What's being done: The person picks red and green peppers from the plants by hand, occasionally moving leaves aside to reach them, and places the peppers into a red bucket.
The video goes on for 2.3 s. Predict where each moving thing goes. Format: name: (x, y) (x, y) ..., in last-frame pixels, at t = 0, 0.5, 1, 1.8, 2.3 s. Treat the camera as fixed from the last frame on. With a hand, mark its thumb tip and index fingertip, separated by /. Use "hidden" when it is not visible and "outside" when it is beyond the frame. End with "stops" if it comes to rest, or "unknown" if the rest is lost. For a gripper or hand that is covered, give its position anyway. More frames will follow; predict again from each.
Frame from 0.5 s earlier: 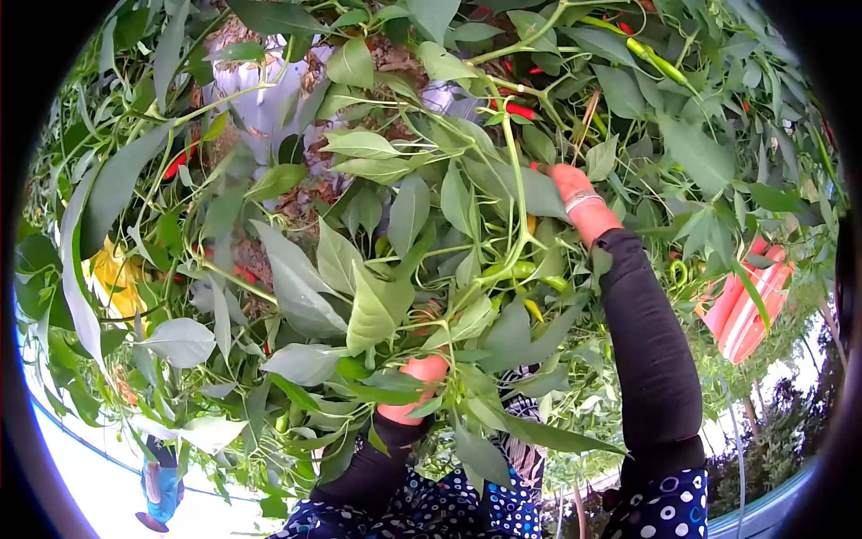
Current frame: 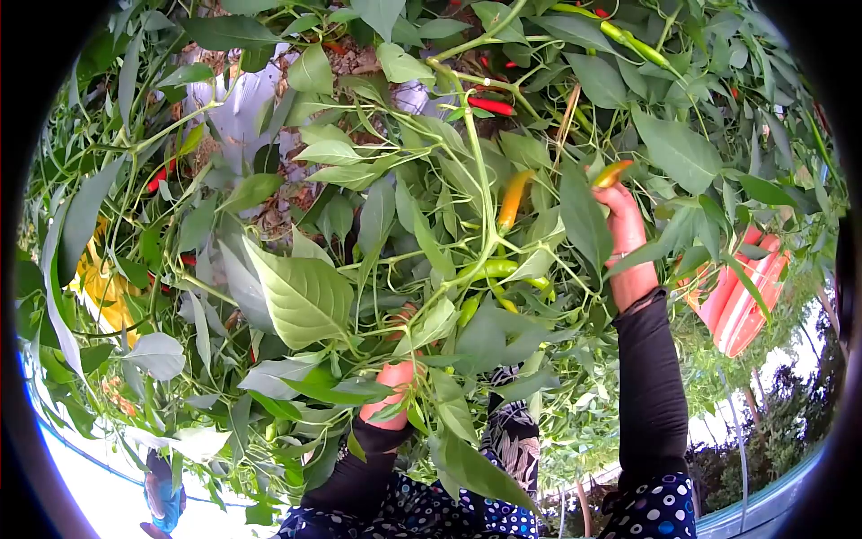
orange-red chili pepper: (612, 174) (695, 246) hidden hidden hidden
bright red chili peppers: (492, 105) (492, 105) (464, 115) (485, 197) (540, 226)
left hand: (411, 375)/(414, 363) (394, 371)/(390, 360) (409, 379)/(408, 370) (419, 345)/(425, 329) (423, 342)/(428, 322)
right hand: (600, 186)/(590, 170) (681, 244)/(677, 237) (504, 136)/(498, 117) (503, 209)/(499, 187) (510, 237)/(514, 219)

